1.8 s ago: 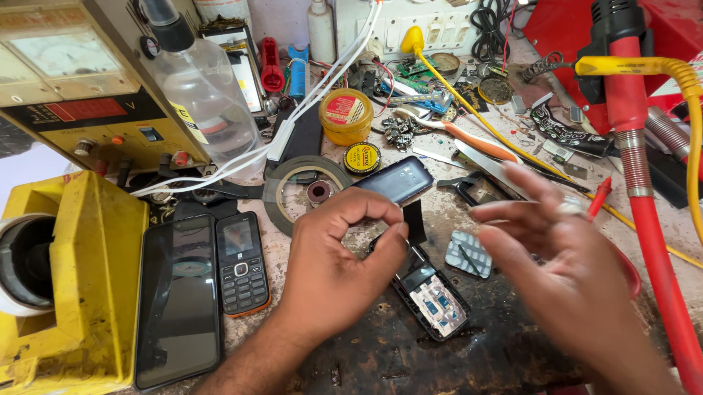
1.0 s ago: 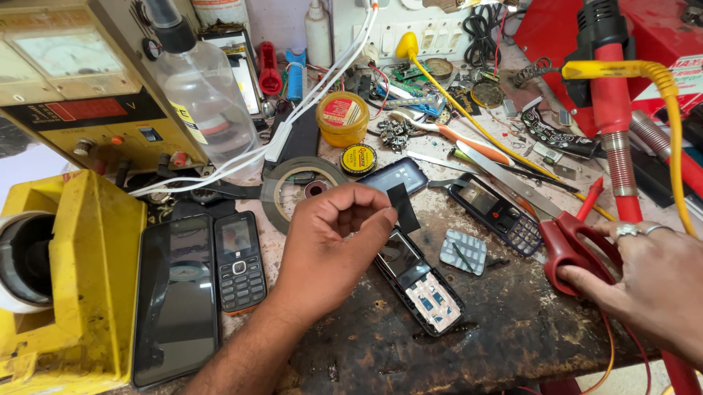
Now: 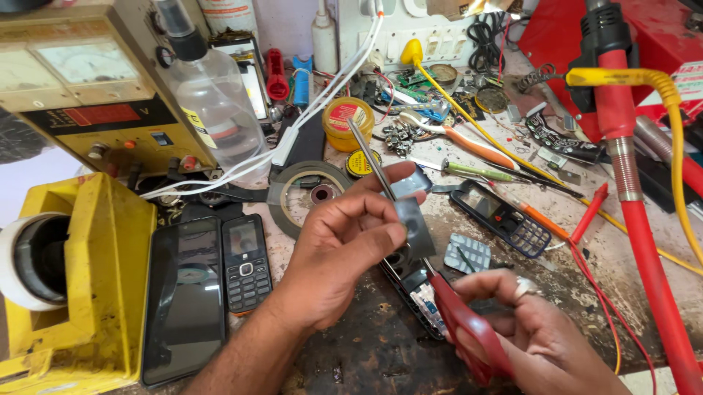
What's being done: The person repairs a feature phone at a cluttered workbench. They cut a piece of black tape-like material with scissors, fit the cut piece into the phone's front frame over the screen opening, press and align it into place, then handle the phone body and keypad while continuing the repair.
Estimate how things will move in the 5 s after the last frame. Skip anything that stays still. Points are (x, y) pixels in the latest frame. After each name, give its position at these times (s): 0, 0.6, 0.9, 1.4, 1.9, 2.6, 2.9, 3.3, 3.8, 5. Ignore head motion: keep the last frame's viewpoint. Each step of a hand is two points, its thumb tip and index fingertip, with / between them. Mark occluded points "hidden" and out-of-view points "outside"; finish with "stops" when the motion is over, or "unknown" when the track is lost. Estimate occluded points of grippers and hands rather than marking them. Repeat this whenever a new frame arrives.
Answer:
red-handled scissors: (428, 270) (486, 230) (515, 270) (500, 268) (495, 275) (491, 273) (491, 275) (489, 272) stops
black tape strip: (414, 227) (418, 161) (462, 133) (466, 147) (463, 145) (460, 152) stops
left hand: (396, 234)/(397, 229) (401, 177)/(405, 170) (447, 142)/(450, 138) (451, 152)/(455, 152) (445, 154)/(451, 150) (443, 161)/(449, 157) stops
right hand: (469, 333)/(458, 299) (518, 304)/(482, 272) (542, 286)/(512, 305) (527, 295)/(503, 298) (509, 318)/(501, 313) (530, 319)/(503, 308) (518, 350)/(502, 306) (525, 333)/(501, 309) (504, 343)/(504, 312) (560, 313)/(500, 310)

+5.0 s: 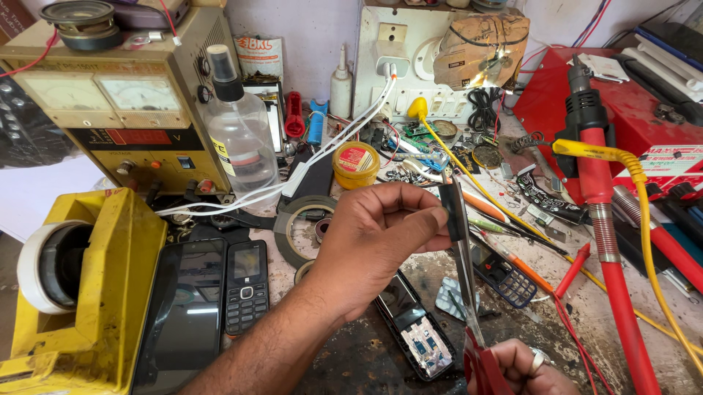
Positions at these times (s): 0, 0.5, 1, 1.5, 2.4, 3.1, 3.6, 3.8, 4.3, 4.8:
red-handled scissors: (471, 320) (468, 321) (467, 321) (505, 311) (508, 329) (541, 276) (533, 288) (537, 283) stops
opened black feature phone body: (412, 325) (412, 325) (412, 325) (412, 325) (412, 325) (412, 325) (412, 325) (412, 325) (412, 325) (438, 326)
black tape strip: (450, 211) (448, 212) (447, 215) (435, 203) (423, 185) (396, 168) (410, 174) (429, 179) (419, 183) (385, 262)
black tape strip: hidden hidden hidden (469, 199) (429, 256) (437, 217) (450, 222) (475, 234) (486, 237) (517, 269)
left hand: (439, 217)/(442, 213) (438, 218)/(442, 216) (436, 220)/(440, 216) (426, 208)/(432, 205) (421, 247)/(422, 191) (403, 205)/(394, 175) (412, 213)/(408, 178) (426, 218)/(427, 185) (449, 231)/(423, 191) (482, 349)/(427, 285)
right hand: (542, 371)/(485, 363) (537, 371)/(483, 367) (535, 370)/(482, 365) (521, 388)/(525, 350) (575, 343)/(543, 365) (551, 333)/(592, 307) (542, 347)/(576, 316) (552, 279)/(553, 266) (530, 242)/(519, 241) (548, 268)/(541, 262)

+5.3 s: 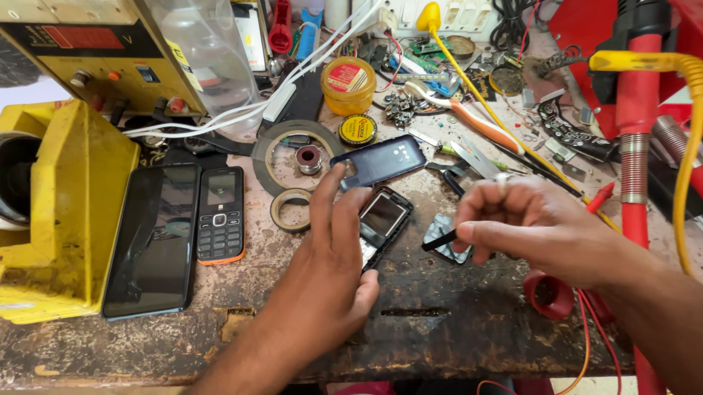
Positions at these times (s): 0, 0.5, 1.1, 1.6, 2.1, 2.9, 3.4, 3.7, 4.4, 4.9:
opened black feature phone body: (369, 237) (374, 218) (417, 139) (397, 142) (399, 149) (401, 152) stops
black tape strip: (348, 168) (362, 161) (392, 77) (368, 77) (372, 76) (376, 78) (377, 79) (377, 83) (381, 88) (383, 89)
black tape strip: (440, 240) (426, 214) (484, 152) (447, 155) (436, 163) stops
left hand: (372, 277)/(359, 189) (384, 244)/(363, 162) (434, 183)/(394, 89) (399, 167)/(369, 90) (399, 179)/(371, 87) (403, 182)/(373, 90) (407, 182)/(377, 89) (403, 185)/(375, 92) (410, 183)/(381, 96) (408, 181)/(383, 99)
right hand: (466, 233)/(463, 234) (449, 204)/(454, 207) (507, 151)/(513, 105) (467, 152)/(471, 106) (453, 167)/(463, 110) (453, 170)/(465, 115) (449, 171)/(464, 117) (449, 174)/(463, 121) (446, 174)/(461, 123) (447, 178)/(462, 127)

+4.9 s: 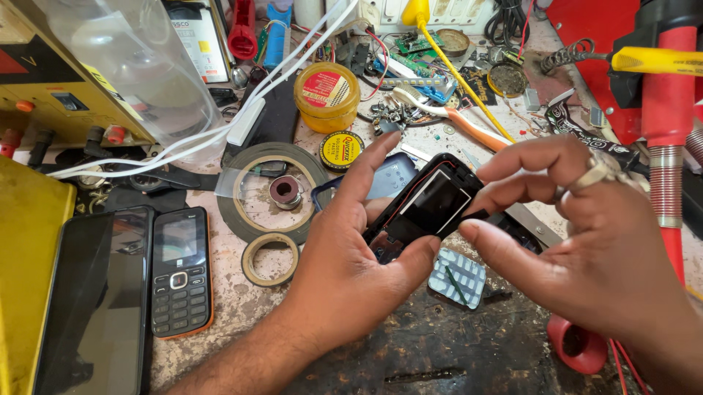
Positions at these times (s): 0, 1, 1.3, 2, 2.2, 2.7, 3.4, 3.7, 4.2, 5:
right hand: (475, 238)/(494, 173) (483, 221)/(509, 163) (479, 214)/(517, 167) (484, 212)/(530, 154) (483, 215)/(538, 163) (479, 213)/(537, 163) (482, 214)/(537, 171) (487, 212)/(536, 164) (488, 213)/(544, 151) (486, 214)/(546, 159)

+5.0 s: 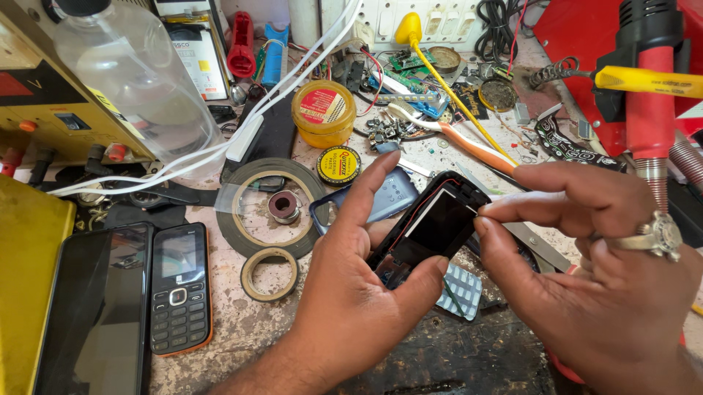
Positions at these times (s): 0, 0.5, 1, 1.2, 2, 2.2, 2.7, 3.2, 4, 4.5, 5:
opened black feature phone body: (423, 235) (423, 235) (426, 240) (424, 240) (419, 251) (415, 252) (406, 247) (462, 317) (447, 317) (446, 314) (437, 294)
black tape strip: (388, 146) (382, 146) (385, 147) (385, 149) (377, 161) (371, 160) (360, 161) (446, 173) (478, 202) (479, 199) (485, 196)
left hand: (440, 272)/(388, 155) (441, 274)/(386, 160) (445, 276)/(387, 159) (441, 279)/(388, 161) (423, 275)/(378, 167) (411, 277)/(369, 166) (401, 268)/(362, 170) (435, 341)/(436, 197) (429, 342)/(458, 216) (425, 340)/(450, 228) (428, 321)/(447, 267)
right hand: (486, 227)/(543, 173) (499, 225)/(544, 156) (498, 229)/(535, 160) (499, 227)/(527, 161) (470, 228)/(518, 142) (457, 243)/(521, 136) (434, 268)/(502, 134) (520, 185)/(490, 158) (525, 207)/(511, 157) (526, 199)/(539, 155) (547, 203)/(542, 143)

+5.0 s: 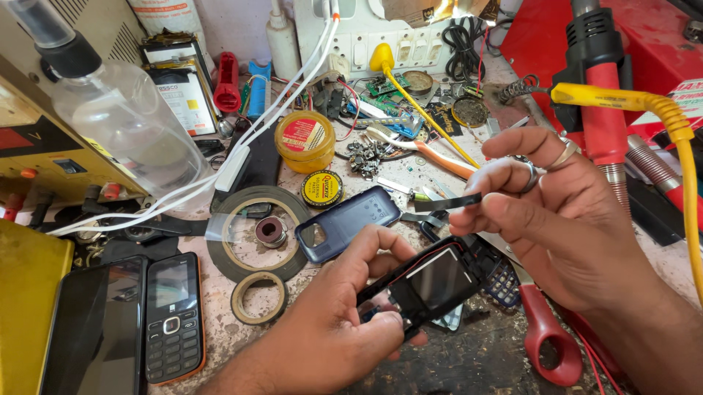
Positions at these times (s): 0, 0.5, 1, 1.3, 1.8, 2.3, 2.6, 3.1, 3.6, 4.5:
opened black feature phone body: (411, 296) (388, 245) (379, 228) (362, 223) (392, 276) (414, 226) (416, 205) (401, 192) (409, 197) (409, 196)
black tape strip: (447, 203) (434, 195) (464, 190) (458, 243) (467, 278) (460, 246) (458, 236) (452, 260) (434, 253) (429, 253)
left hand: (403, 322)/(419, 270) (356, 239)/(337, 195) (358, 240)/(346, 183) (334, 212)/(321, 183) (373, 235)/(361, 210) (375, 244)/(390, 208) (411, 291)/(382, 184) (395, 276)/(361, 161) (409, 284)/(375, 175) (406, 281)/(377, 177)
right hand: (500, 205)/(492, 152) (469, 220)/(475, 147) (506, 183)/(504, 130) (490, 216)/(467, 167) (442, 228)/(428, 231) (452, 201)/(451, 216) (468, 188)/(454, 199) (463, 256)/(471, 169) (451, 255)/(473, 163) (440, 257)/(473, 167)

